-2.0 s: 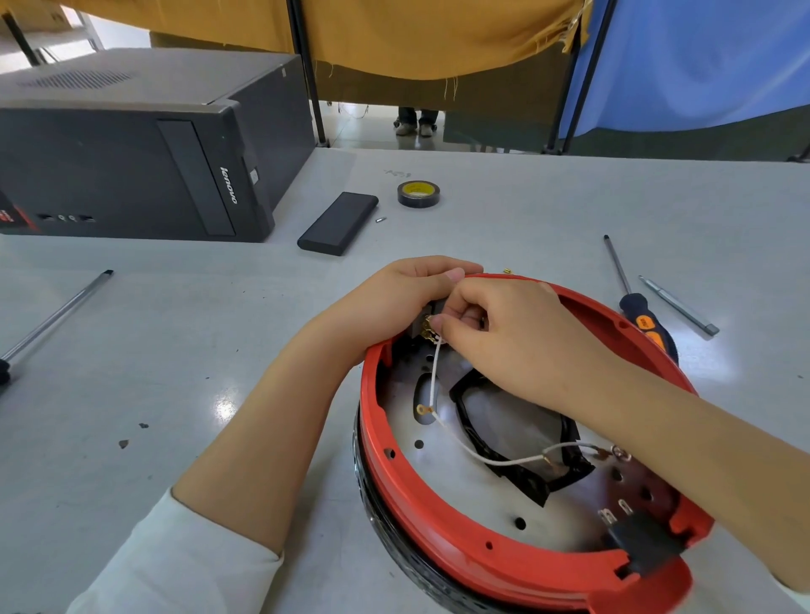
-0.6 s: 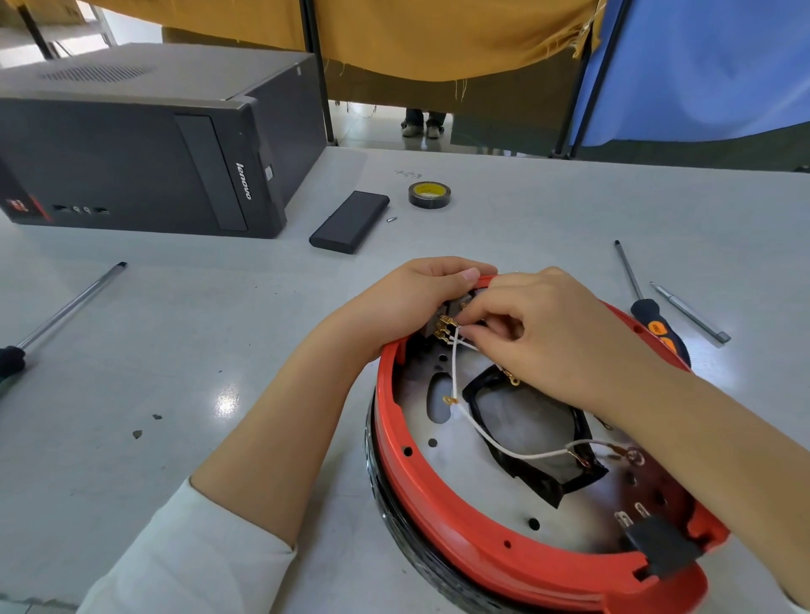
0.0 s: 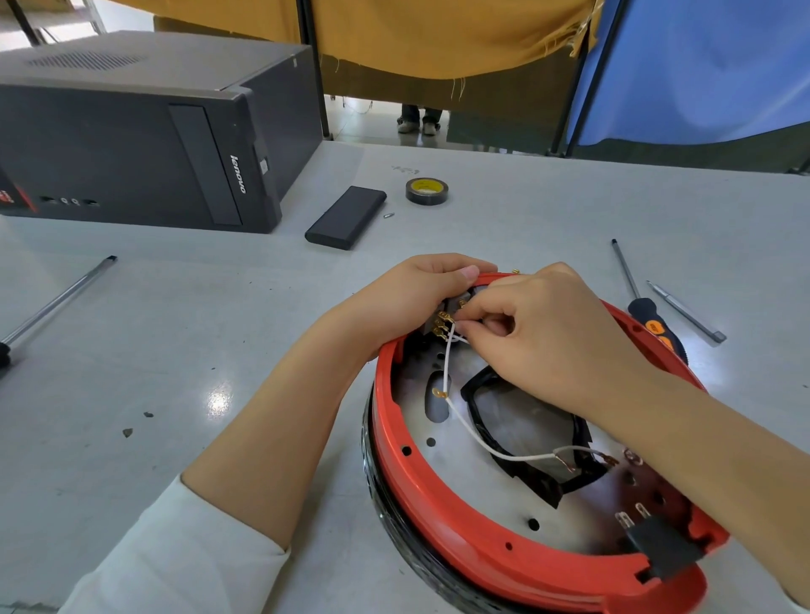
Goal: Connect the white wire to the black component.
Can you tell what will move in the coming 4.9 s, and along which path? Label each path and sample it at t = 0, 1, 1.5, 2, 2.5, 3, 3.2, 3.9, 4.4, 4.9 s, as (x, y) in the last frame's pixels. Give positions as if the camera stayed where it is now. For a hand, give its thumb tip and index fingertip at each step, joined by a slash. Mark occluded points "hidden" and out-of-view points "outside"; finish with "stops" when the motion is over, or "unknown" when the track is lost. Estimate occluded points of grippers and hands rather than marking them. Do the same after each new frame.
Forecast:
round red appliance base with metal plate: (539, 449) (529, 443) (510, 423) (509, 429) (500, 439) (514, 485) (503, 429) (522, 440) (529, 436) (529, 438)
long white wire with brass terminals: (486, 447) (541, 458) (541, 458) (541, 458) (541, 458) (541, 458) (626, 415) (644, 418) (648, 422) (644, 437)
left hand: (472, 275)/(499, 276) (464, 275)/(490, 278) (407, 290)/(428, 283) (489, 297)/(493, 285) (420, 327)/(407, 286) (468, 329)/(496, 280) (433, 302)/(473, 271) (455, 300)/(498, 281) (456, 299)/(497, 278) (455, 302)/(493, 277)
right hand: (454, 320)/(448, 334) (500, 301)/(487, 288) (607, 324)/(583, 304) (533, 298)/(497, 280) (562, 295)/(545, 292) (489, 303)/(464, 300) (501, 325)/(483, 324) (492, 290)/(486, 285) (496, 298)/(496, 298) (491, 313)/(488, 314)

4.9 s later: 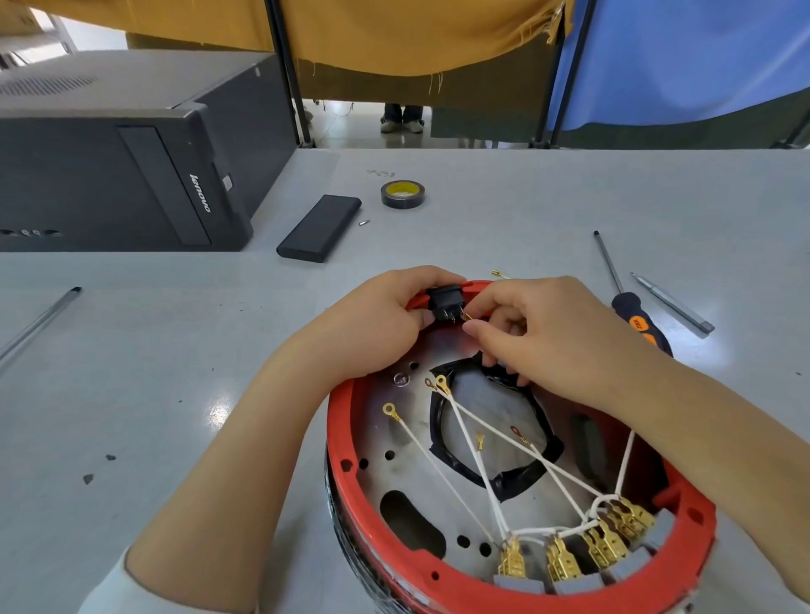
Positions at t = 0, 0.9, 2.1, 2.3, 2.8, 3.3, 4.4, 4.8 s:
round red appliance base with metal plate: (513, 449) (507, 451) (506, 451) (504, 445) (507, 425) (507, 427) (510, 444) (511, 446)
long white wire with brass terminals: (629, 443) (620, 461) (616, 457) (602, 372) stops
short white wire with ring terminals: hidden hidden hidden hidden (535, 292) (543, 288) (487, 373) (483, 370)
right hand: (464, 321)/(460, 324) (454, 308)/(468, 326) (463, 320)/(469, 331) (499, 268)/(499, 281) (533, 293)/(536, 303) (508, 272)/(505, 261) (476, 336)/(470, 363) (464, 324)/(471, 348)

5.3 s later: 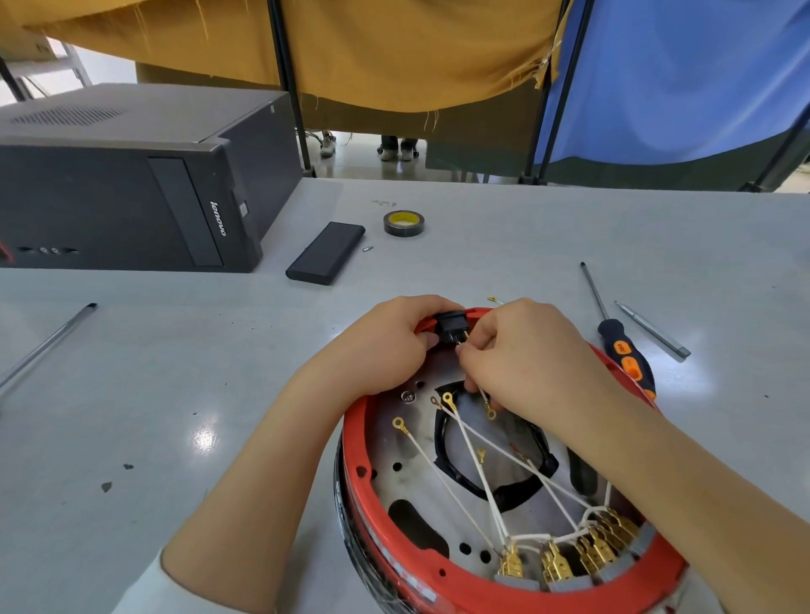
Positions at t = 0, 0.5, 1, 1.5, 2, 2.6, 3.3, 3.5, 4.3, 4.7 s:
short white wire with ring terminals: (481, 389) (475, 383) (473, 375) hidden hidden (514, 422) stops
short white wire with ring terminals: (495, 300) (495, 300) (495, 300) (495, 300) (495, 300) (504, 308) (511, 315) (525, 303) (472, 318) (467, 336)
right hand: (471, 343)/(477, 358) (456, 330)/(465, 346) (459, 341)/(468, 353) (453, 331)/(463, 339) (452, 331)/(465, 341) (495, 295)/(509, 318) (528, 316)/(516, 307) (537, 307)/(530, 308) (463, 308)/(473, 322) (466, 330)/(477, 342)

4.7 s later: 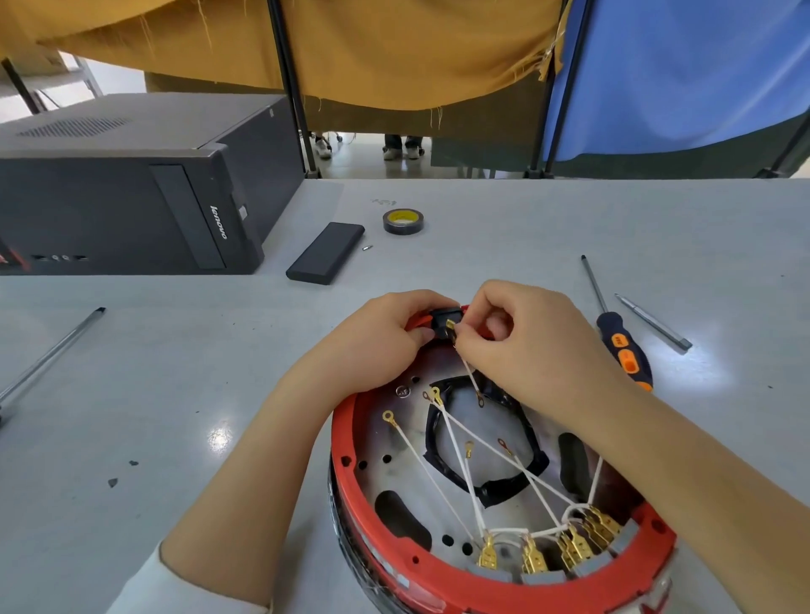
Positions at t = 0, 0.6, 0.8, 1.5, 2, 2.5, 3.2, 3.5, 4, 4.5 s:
right hand: (457, 325)/(467, 338) (451, 345)/(460, 347) (452, 345)/(463, 347) (448, 345)/(464, 348) (441, 343)/(458, 349) (448, 346)/(460, 351) (445, 346)/(458, 349) (443, 344)/(458, 346) (444, 341)/(454, 346) (440, 337)/(448, 338)

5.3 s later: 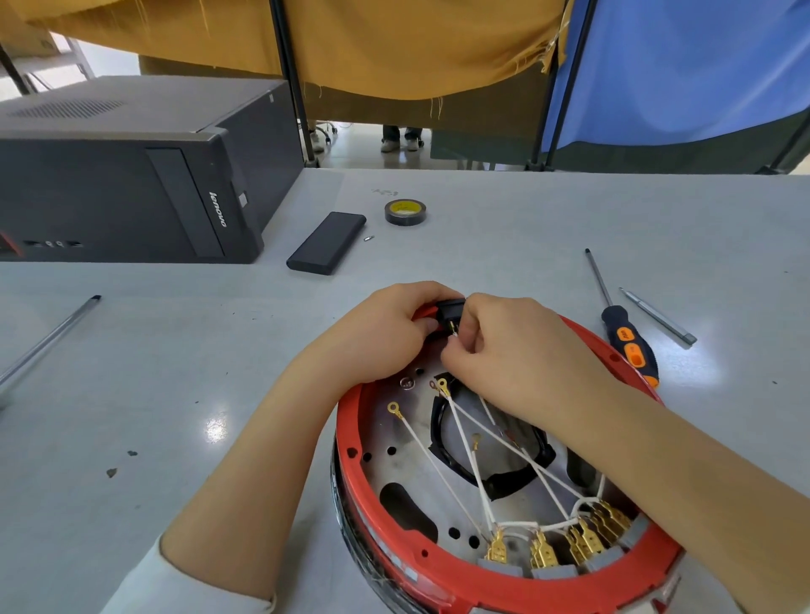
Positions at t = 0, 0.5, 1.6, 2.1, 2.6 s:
round red appliance base with metal plate: (505, 453) (499, 450) (466, 227) (458, 354) (477, 300)
left hand: (430, 318)/(466, 300) (428, 315)/(464, 301) (304, 137)/(333, 150) (334, 317)/(317, 266) (371, 292)/(381, 245)
right hand: (446, 333)/(462, 339) (436, 312)/(463, 334) (586, 215)/(597, 187) (575, 412)/(607, 357) (579, 302)/(579, 262)

